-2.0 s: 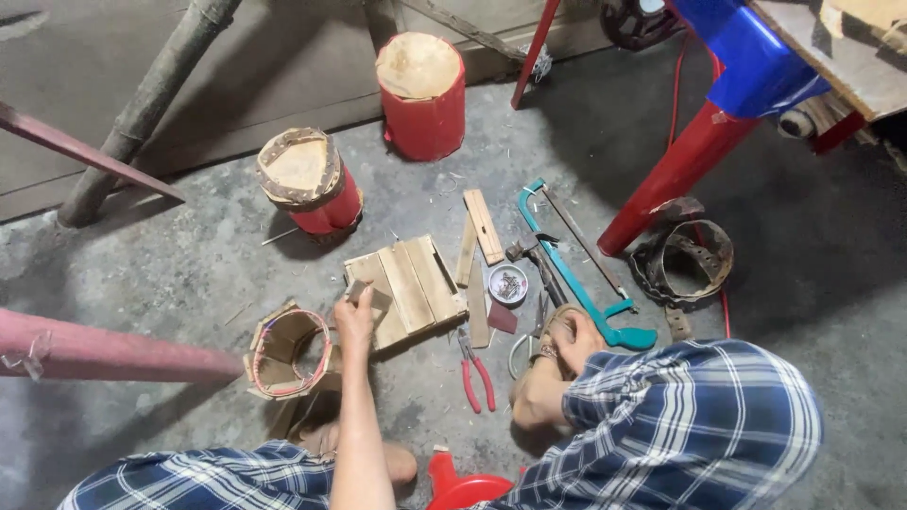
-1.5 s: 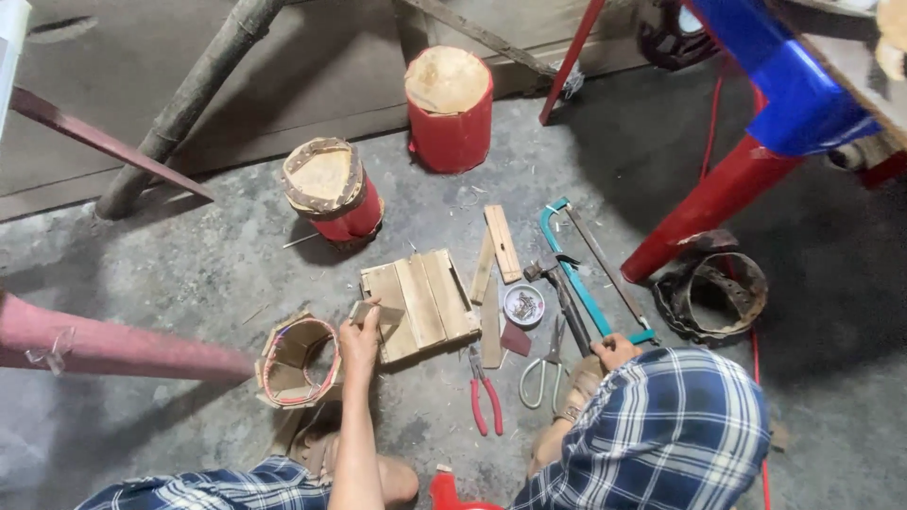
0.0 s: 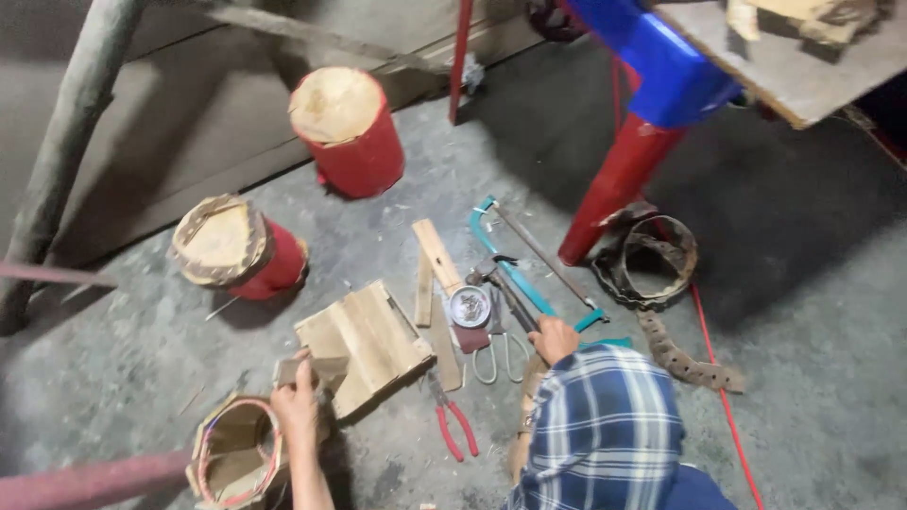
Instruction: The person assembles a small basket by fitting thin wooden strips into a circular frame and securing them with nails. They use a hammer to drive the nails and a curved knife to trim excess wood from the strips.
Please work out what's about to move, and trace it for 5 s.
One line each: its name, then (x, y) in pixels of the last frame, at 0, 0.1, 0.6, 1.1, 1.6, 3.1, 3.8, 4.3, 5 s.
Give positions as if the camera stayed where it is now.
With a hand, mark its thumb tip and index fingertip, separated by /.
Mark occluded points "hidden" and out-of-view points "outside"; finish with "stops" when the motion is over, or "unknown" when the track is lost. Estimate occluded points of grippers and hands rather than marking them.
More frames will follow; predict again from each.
flat wooden strip: (312, 371) (311, 373) (322, 369) (318, 374) (295, 374) (265, 360) (285, 363) (323, 325) (291, 352)
left hand: (305, 367)/(309, 354) (306, 370)/(308, 356) (323, 369)/(321, 353) (329, 369)/(323, 356) (322, 383)/(326, 379) (240, 380)/(239, 374) (280, 375)/(266, 366) (262, 382)/(258, 366) (159, 497)/(159, 484)
right hand: (532, 336)/(541, 329) (536, 332)/(544, 325) (550, 318)/(548, 311) (368, 237)/(352, 215) (277, 374)/(286, 376) (328, 339)/(325, 336) (319, 377)/(305, 319) (317, 318)/(312, 302) (347, 279)/(321, 283)

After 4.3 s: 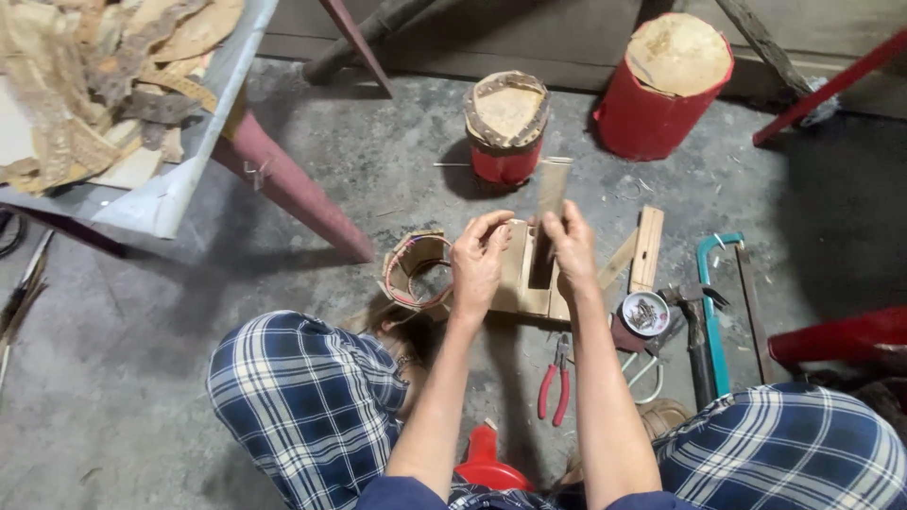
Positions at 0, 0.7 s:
left hand: (505, 229)/(511, 214) (479, 254)/(489, 245)
right hand: (550, 211)/(551, 195) (587, 197)/(561, 185)

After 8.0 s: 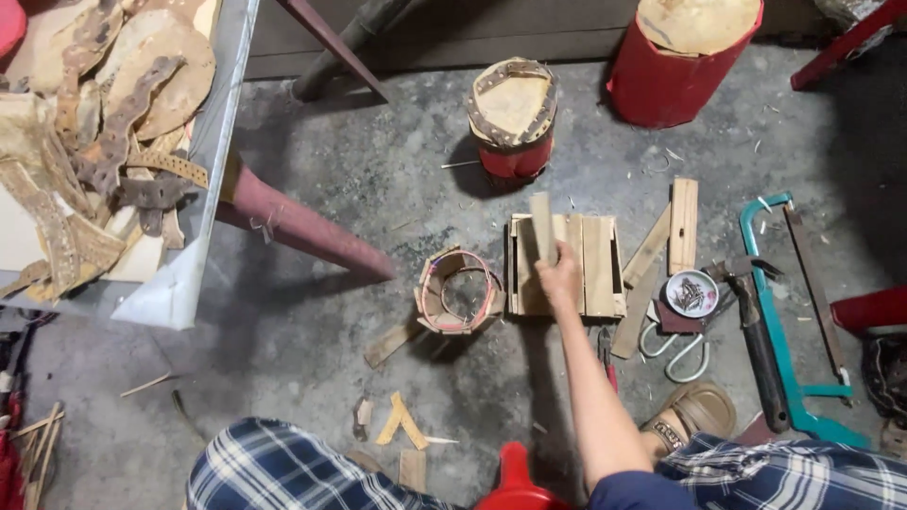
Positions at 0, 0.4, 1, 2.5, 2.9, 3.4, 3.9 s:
flat wooden strip: (544, 234) (562, 244) hidden (561, 219) (578, 221) (586, 214) (589, 213)
curved knife with long wooden handle: hidden outside (623, 275) (680, 271) (757, 211) (765, 290) (650, 316)
right hand: (538, 263)/(553, 242) (545, 255)/(555, 236) (669, 246)/(607, 218) (675, 270)/(676, 266) (747, 198)/(739, 182) (763, 320)/(765, 292) (657, 344)/(652, 309)

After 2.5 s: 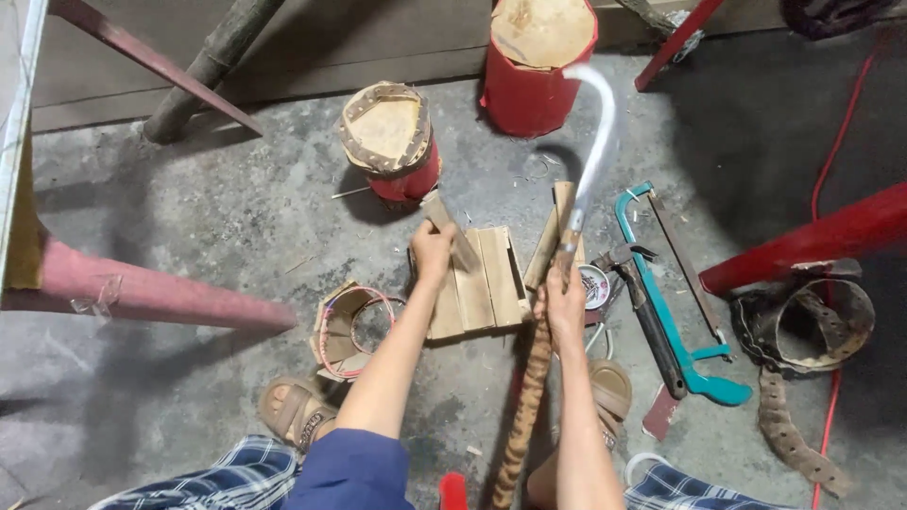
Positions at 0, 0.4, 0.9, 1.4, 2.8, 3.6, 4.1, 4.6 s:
flat wooden strip: (449, 231) (460, 233) (463, 226) stops
curved knife with long wooden handle: (561, 269) (586, 213) (621, 282) (537, 318) (532, 319) stops
left hand: (453, 228)/(449, 228) (464, 226)/(455, 217) (460, 215)/(456, 207) (464, 217)/(463, 213) (476, 210)/(476, 211) (461, 214)/(463, 218) stops
right hand: (555, 269)/(560, 264) (571, 203)/(569, 186) (623, 311)/(623, 283) (547, 345)/(540, 310) (537, 346)/(533, 310) (535, 341)/(529, 309) (530, 345)/(528, 311) (531, 349)/(526, 311)

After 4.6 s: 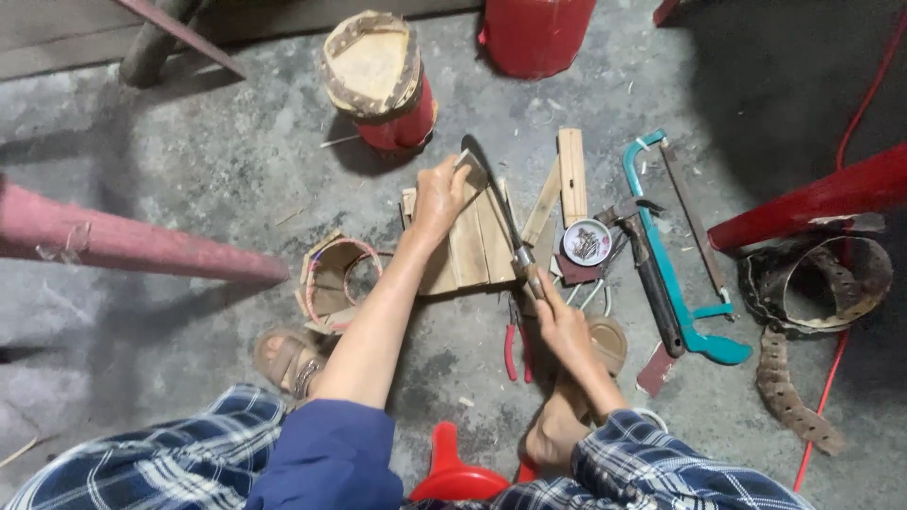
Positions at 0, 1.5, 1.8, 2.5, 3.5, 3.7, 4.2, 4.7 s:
left hand: (468, 169)/(464, 176) (457, 169)/(455, 178) (455, 169)/(453, 178) (450, 167)/(449, 174) (448, 169)/(448, 176) (448, 171)/(447, 178) (450, 168)/(449, 179) (464, 194)/(475, 182)
right hand: (538, 308)/(534, 270) (549, 300)/(551, 256) (538, 308)/(535, 272) (547, 316)/(546, 279) stops

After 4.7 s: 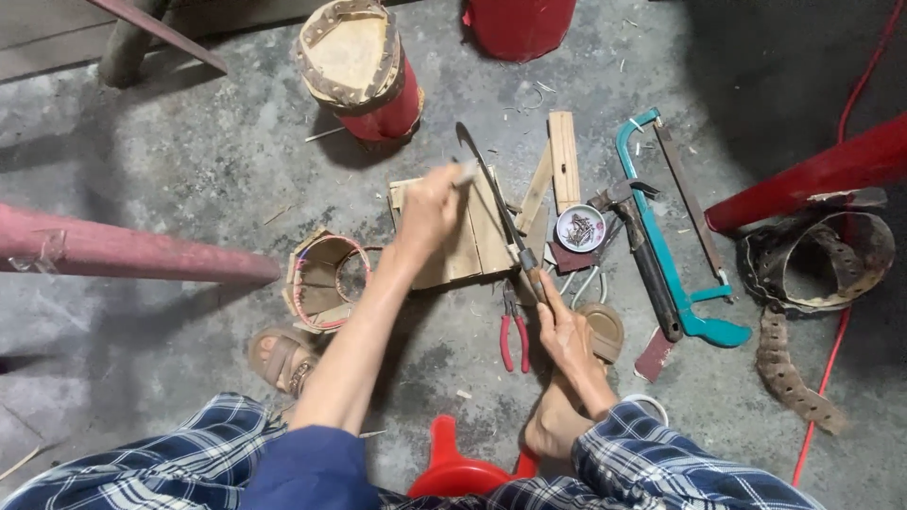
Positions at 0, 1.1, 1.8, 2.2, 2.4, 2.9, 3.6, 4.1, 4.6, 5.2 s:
flat wooden strip: (465, 176) (446, 170) (452, 167) (415, 181) (396, 187) (336, 218) (359, 194) (488, 196) (516, 200) (533, 195)
round basket frame with wooden slats: (327, 280) (327, 280) (327, 280) (327, 280) (327, 280) (327, 280) (327, 280) (337, 271) (308, 294) (347, 291)
curved knife with long wooden handle: (537, 280) (539, 271) (542, 272) (632, 266) (651, 274) (639, 252) stops
left hand: (455, 186)/(466, 173) (436, 174)/(441, 177) (431, 171)/(435, 157) (365, 195)/(369, 179) (347, 199)/(349, 181) (314, 222)/(320, 206) (309, 233)/(277, 199) (322, 248)/(315, 228) (284, 273)/(278, 248) (309, 280)/(308, 247)
right hand: (542, 309)/(540, 273) (544, 298)/(542, 261) (549, 296)/(546, 261) (627, 289)/(645, 272) (644, 292)/(663, 280) (639, 242)/(649, 216) (355, 180)/(352, 170) (497, 179)/(503, 174) (530, 182)/(536, 181) (552, 177)/(558, 167)

